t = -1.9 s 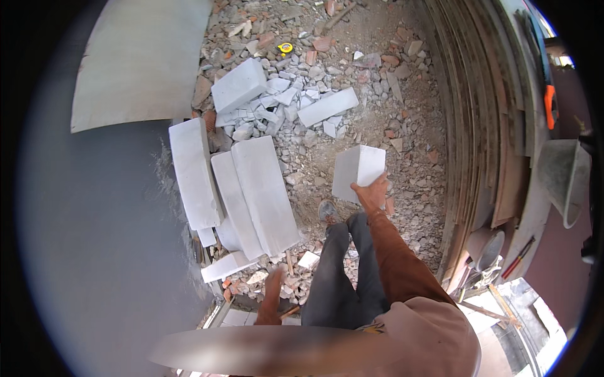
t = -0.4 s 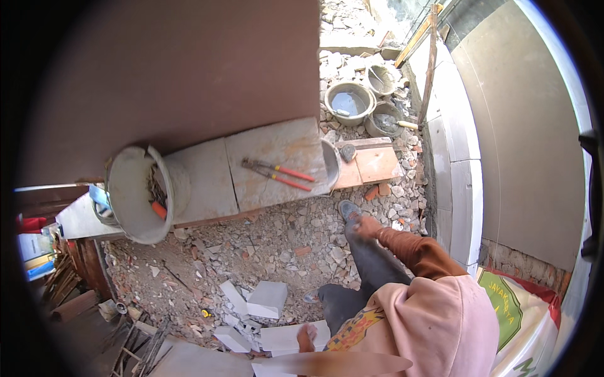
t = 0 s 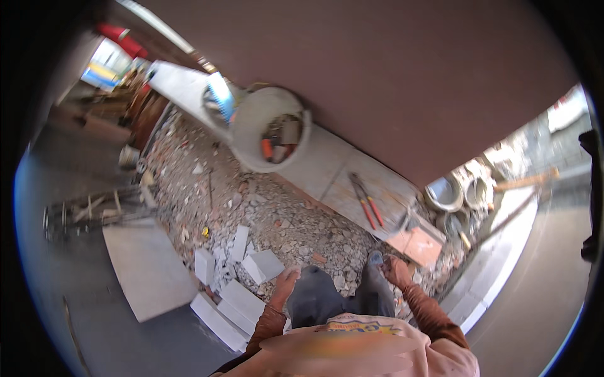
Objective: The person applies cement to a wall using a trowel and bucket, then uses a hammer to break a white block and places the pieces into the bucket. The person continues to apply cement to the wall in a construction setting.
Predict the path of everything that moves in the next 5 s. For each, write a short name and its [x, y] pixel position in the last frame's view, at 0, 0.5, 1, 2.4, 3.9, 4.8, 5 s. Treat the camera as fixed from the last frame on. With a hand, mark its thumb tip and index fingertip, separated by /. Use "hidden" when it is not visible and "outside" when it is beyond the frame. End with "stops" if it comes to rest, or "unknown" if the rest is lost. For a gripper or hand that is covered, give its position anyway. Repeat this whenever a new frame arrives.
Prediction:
flat square scraper plate: [291, 132] [291, 132] [296, 137] [341, 168] [340, 166] hidden hidden
left hand: [295, 272]/[298, 269] [268, 307]/[272, 307] [251, 297]/[256, 298] [270, 284]/[275, 285] [294, 314]/[300, 312] [259, 265]/[260, 260] [245, 270]/[247, 262]
right hand: [382, 267]/[384, 260] [286, 126]/[282, 118] [302, 129]/[303, 122] [358, 167]/[355, 159] [279, 122]/[282, 115] [239, 173]/[241, 174] [233, 242]/[235, 242]

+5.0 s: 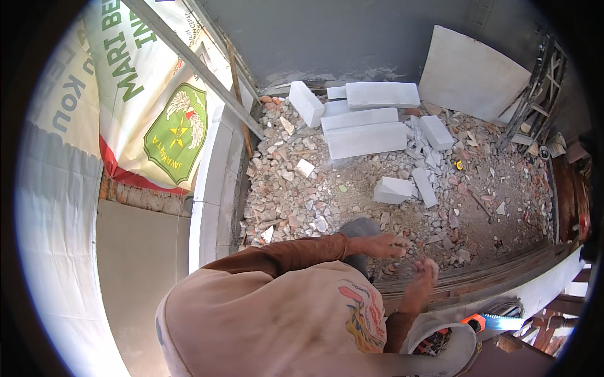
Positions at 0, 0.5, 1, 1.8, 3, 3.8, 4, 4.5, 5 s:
wooden-handled hammer: hidden hidden hidden hidden [361, 251] [376, 236] [386, 228] [388, 222] [384, 223]
left hand: [404, 251]/[407, 250] [361, 224]/[365, 228] [315, 189]/[318, 195] [282, 187]/[283, 188] [355, 173]/[354, 174] [392, 189]/[394, 187] stops
right hand: [429, 263]/[428, 262] [365, 241]/[362, 244] [351, 216]/[349, 220] [313, 165]/[313, 156] [360, 220]/[364, 226] [388, 214]/[387, 219] [393, 203]/[394, 206] stops

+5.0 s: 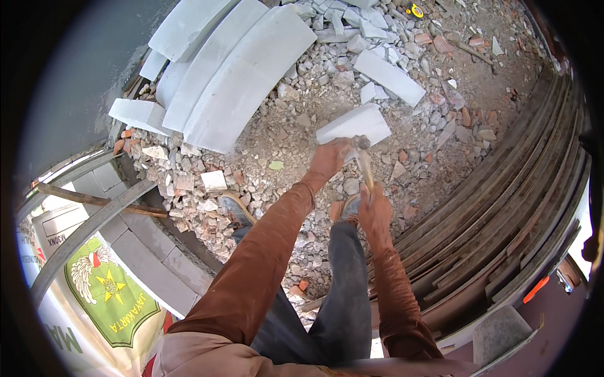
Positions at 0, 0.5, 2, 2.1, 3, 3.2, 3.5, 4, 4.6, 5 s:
wooden-handled hammer: [365, 164] [364, 162] [250, 182] stops
wooden-handled trowel: hidden hidden [318, 331] [318, 331] [318, 331] [318, 331] [318, 331] [322, 332] [292, 339] [254, 311]
small cement bucket: hidden hidden [348, 337] [348, 337] [348, 337] [348, 337] [348, 337] [348, 337] [348, 336] [337, 350]
left hand: [349, 150]/[349, 144] [346, 149]/[346, 142] [342, 331]/[344, 326] [335, 333]/[337, 328] [321, 338]/[322, 331] [323, 345]/[325, 339] [333, 338]/[335, 332] [350, 338]/[351, 339] [343, 346]/[351, 344] [335, 364]/[344, 358]
right hand: [364, 190]/[370, 191] [367, 186]/[373, 190] [271, 243]/[276, 235] [265, 242]/[271, 234] [211, 194]/[206, 189] [223, 264]/[224, 259] [286, 326]/[284, 322] [319, 326]/[318, 326] [289, 330]/[284, 328] [259, 309]/[247, 297]

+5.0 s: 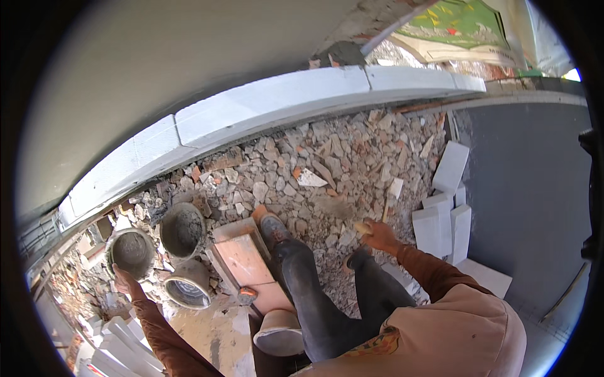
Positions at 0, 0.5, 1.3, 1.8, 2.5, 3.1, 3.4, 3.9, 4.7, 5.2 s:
wooden-handled trowel: [343, 215] [395, 244] [416, 252] [421, 250] [447, 244] [516, 233] [511, 208] [509, 187] [519, 159] [511, 128]
small cement bucket: [130, 254] [210, 228] [406, 216] [397, 218] [415, 222] [496, 215] [503, 198] [502, 169] [497, 135] [456, 129]
left hand: [114, 262]/[122, 270] [179, 253]/[185, 268] [404, 212]/[403, 218] [391, 214]/[388, 218] [423, 225]/[417, 224] [512, 222]/[514, 214] [515, 201]/[519, 182] [513, 161]/[513, 149] [509, 125]/[505, 116] [469, 114]/[466, 111]
right hand: [363, 237]/[366, 219] [391, 264]/[394, 262] [409, 272]/[409, 272] [415, 263]/[411, 263] [442, 264]/[444, 259] [504, 242]/[507, 238] [502, 220]/[501, 217] [506, 207]/[498, 204] [515, 177]/[507, 176] [506, 137]/[502, 140]

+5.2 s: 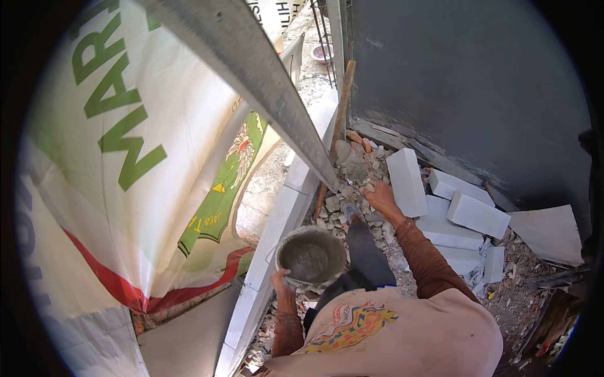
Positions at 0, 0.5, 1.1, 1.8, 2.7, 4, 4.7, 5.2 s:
wooden-handled trowel: [357, 172] [323, 118] [319, 123] [349, 143] [337, 242] [351, 224] [363, 218] [350, 228]
small cement bucket: [311, 257] [313, 270] [324, 263] [311, 254] [311, 255] [322, 234] [326, 228] [310, 237]
left hand: [286, 271]/[284, 270] [288, 284]/[289, 276] [298, 280]/[300, 276] [292, 267]/[289, 258] [312, 260]/[309, 253] [313, 243]/[311, 241] [322, 241]/[319, 237] [316, 247]/[314, 240]
right hand: [362, 190]/[371, 183] [320, 127]/[324, 128] [320, 126]/[318, 130] [357, 163]/[365, 157] [345, 245]/[341, 238] [413, 78]/[413, 69] [370, 219]/[375, 209] [355, 231]/[352, 225]

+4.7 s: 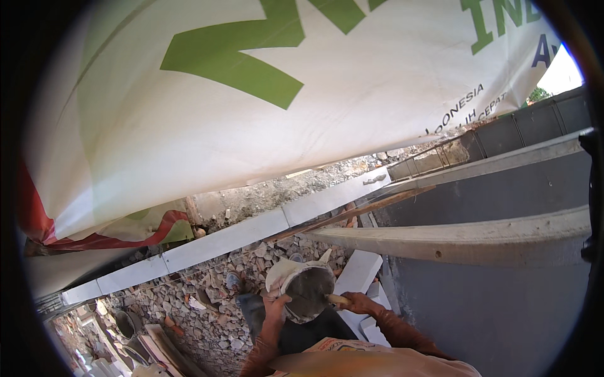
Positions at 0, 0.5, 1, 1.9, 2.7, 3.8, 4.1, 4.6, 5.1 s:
wooden-handled trowel: [330, 299] [314, 299] [317, 298] [356, 308] [374, 179] [361, 185] [358, 186] [363, 208] [339, 306]
small cement bucket: [302, 290] [282, 288] [284, 287] [290, 291] [263, 297] [266, 296] [266, 293] [270, 285] [273, 295]
left hand: [289, 297]/[289, 293] [282, 302]/[285, 293] [268, 300]/[270, 280] [263, 285]/[270, 276] [234, 299]/[238, 287] [242, 300]/[244, 289] [238, 293]/[242, 288] [242, 285]/[246, 277] [250, 288]/[258, 279]
right hand: [339, 307]/[343, 298] [317, 306]/[317, 298] [322, 307]/[322, 300] [351, 325]/[356, 320] [360, 183]/[363, 183] [355, 196]/[348, 198] [354, 195]/[346, 197] [360, 230]/[360, 231] [341, 335]/[347, 330]

